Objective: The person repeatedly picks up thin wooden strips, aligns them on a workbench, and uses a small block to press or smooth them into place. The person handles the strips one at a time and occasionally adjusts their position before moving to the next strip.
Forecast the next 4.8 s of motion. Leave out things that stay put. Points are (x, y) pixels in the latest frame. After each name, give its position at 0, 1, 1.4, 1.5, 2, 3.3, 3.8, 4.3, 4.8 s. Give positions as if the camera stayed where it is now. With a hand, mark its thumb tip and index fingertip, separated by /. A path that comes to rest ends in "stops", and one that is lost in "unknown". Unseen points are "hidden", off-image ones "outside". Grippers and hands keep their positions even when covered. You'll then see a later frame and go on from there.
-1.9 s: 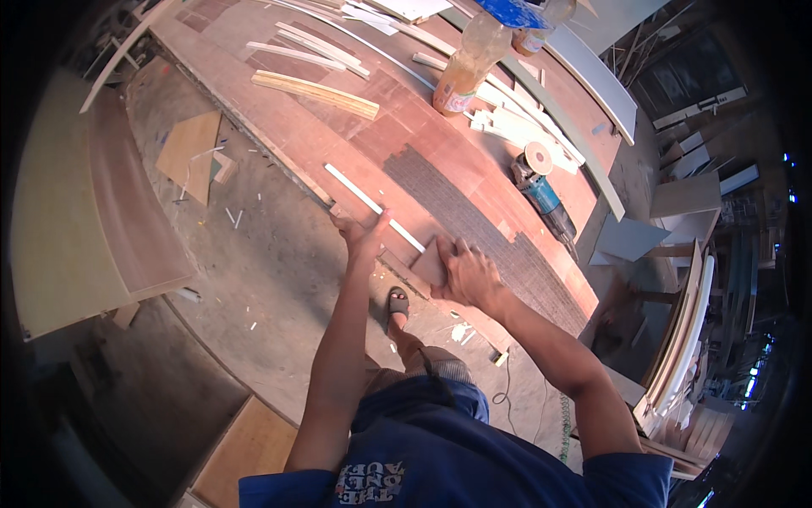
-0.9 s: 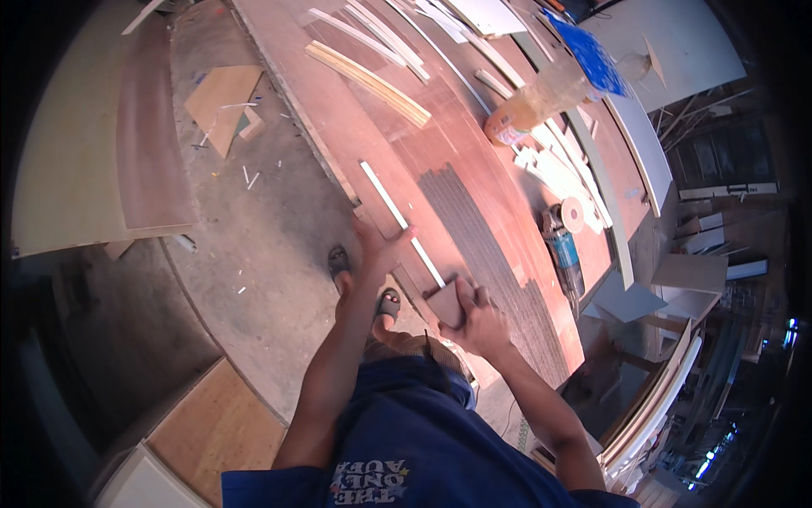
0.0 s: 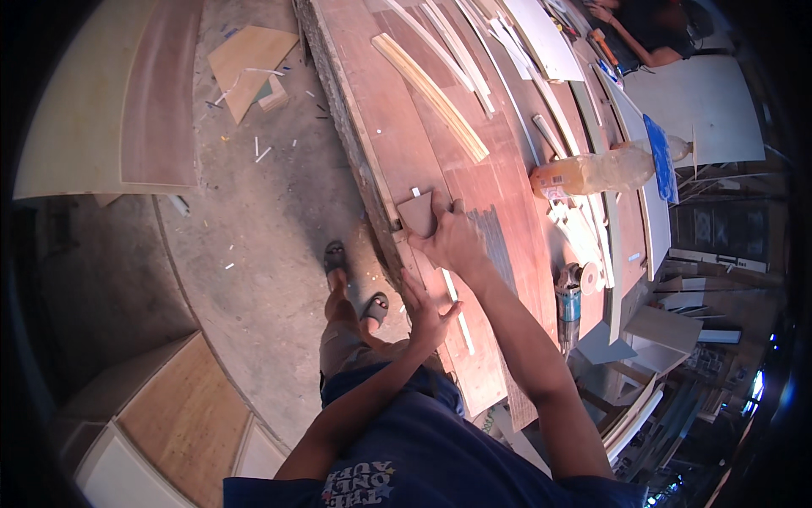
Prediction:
small flat plywood block: (417, 215) (423, 220) (411, 198) (413, 211) (444, 330) (392, 192) (503, 278) (407, 235) hidden
white-faced wooden strip: (445, 272) (448, 273) (445, 271) (447, 274) (434, 266) (420, 290) (427, 145) (438, 20) (438, 20)
left hand: (461, 305)/(404, 271) (462, 302)/(404, 269) (460, 301)/(402, 267) (457, 301)/(401, 267) (440, 272)/(383, 247) (403, 277)/(422, 264) (395, 111)/(403, 111) (406, 84)/(431, 65) (392, 114)/(398, 118)
right hand: (413, 242)/(446, 197) (409, 232)/(441, 188) (404, 228)/(439, 182) (409, 240)/(443, 194) (447, 369)/(475, 325) (389, 212)/(423, 165) (490, 262)/(542, 260) (394, 247)/(453, 212) (446, 148)/(449, 149)

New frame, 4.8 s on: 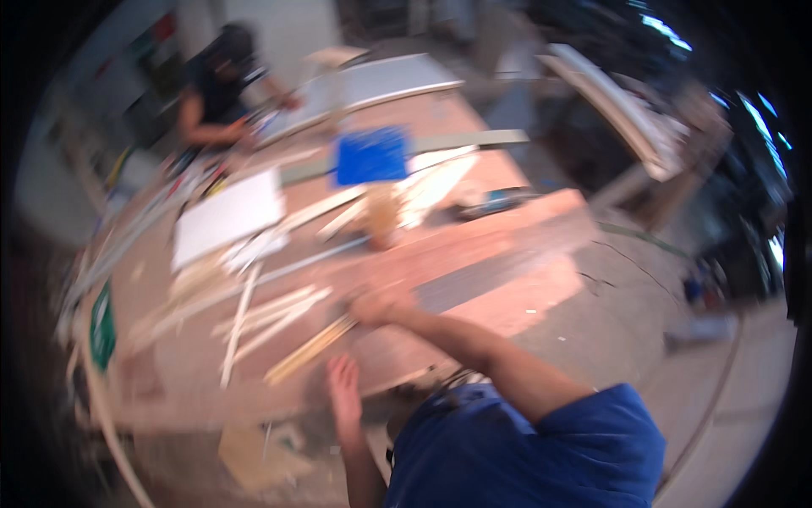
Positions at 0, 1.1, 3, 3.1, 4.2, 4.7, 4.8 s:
thin bare wooden strip: hidden (351, 284) (534, 301) (531, 302) (512, 312) stops
left hand: (333, 368)/(333, 357) (267, 347)/(264, 341) (308, 322)/(304, 328) (309, 323)/(305, 330) (533, 311)/(530, 310) (589, 299)/(576, 316) (598, 291)/(587, 303)
right hand: (357, 318)/(356, 314) (403, 295)/(397, 287) (578, 314)/(572, 307) (576, 315)/(570, 307) (577, 223)/(578, 217) (571, 215)/(574, 210) (572, 214)/(575, 209)

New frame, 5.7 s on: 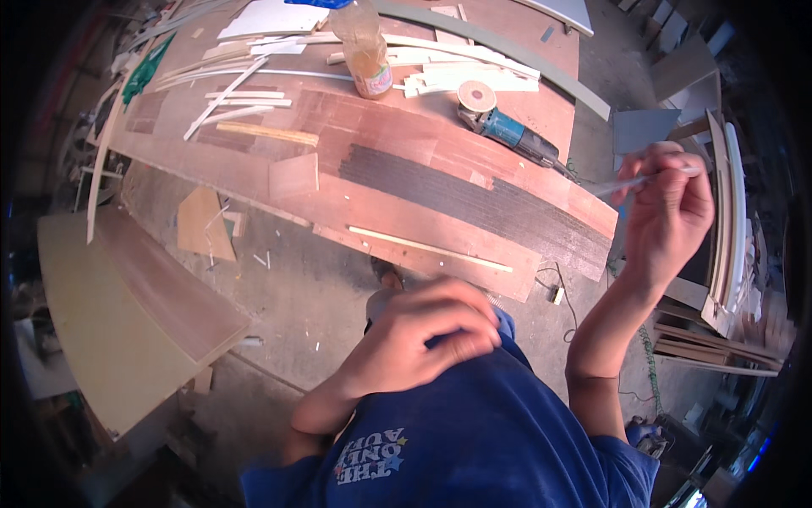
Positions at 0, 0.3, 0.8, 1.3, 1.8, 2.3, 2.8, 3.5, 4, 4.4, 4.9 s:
flexible white veneer strip: (624, 184) (421, 219) (416, 215) (465, 220) (438, 206) (440, 204) (439, 248) stops
left hand: (485, 356)/(482, 346) (394, 269)/(402, 235) (374, 242)/(410, 244) (403, 225)/(437, 232) (426, 255)/(432, 230) (406, 264)/(402, 246) (362, 238)/(357, 227) stops
right hand: (666, 160)/(650, 145) (414, 117)/(421, 122) (423, 97)/(436, 105) (556, 116)/(548, 123) (484, 122)/(465, 116) (392, 163)/(391, 152) (386, 233)/(384, 225) (382, 236)/(380, 228) stops

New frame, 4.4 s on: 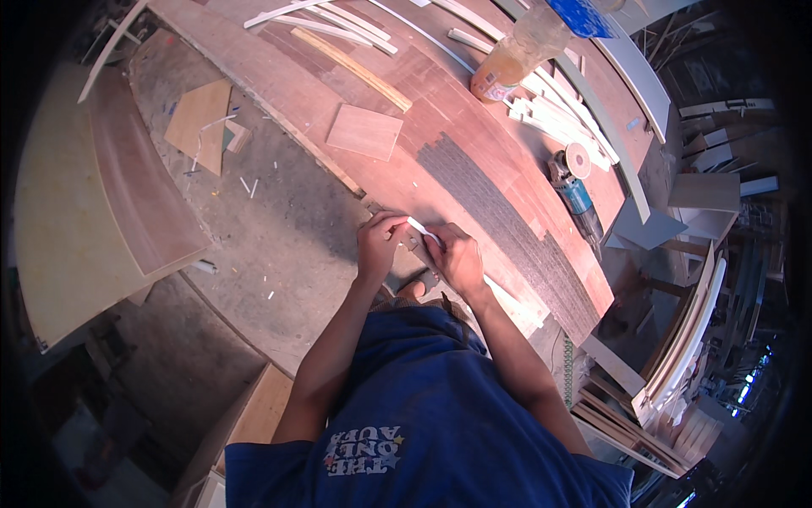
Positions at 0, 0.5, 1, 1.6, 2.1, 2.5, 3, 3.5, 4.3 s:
flexible white veneer strip: (478, 272) (477, 273) (477, 274) (459, 270) (472, 275) (475, 274) (476, 273) (475, 276) (484, 274)
left hand: (405, 224)/(406, 216) (404, 224)/(406, 217) (405, 224)/(404, 219) (390, 219)/(389, 215) (398, 224)/(396, 218) (409, 229)/(413, 219) (405, 226)/(407, 212) (402, 230)/(399, 217) (415, 241)/(427, 233)
right hand: (428, 238)/(430, 230) (428, 239)/(428, 231) (427, 239)/(426, 231) (414, 242)/(415, 234) (418, 240)/(421, 228) (420, 238)/(423, 228) (428, 243)/(429, 234) (427, 243)/(429, 236) (444, 255)/(446, 245)

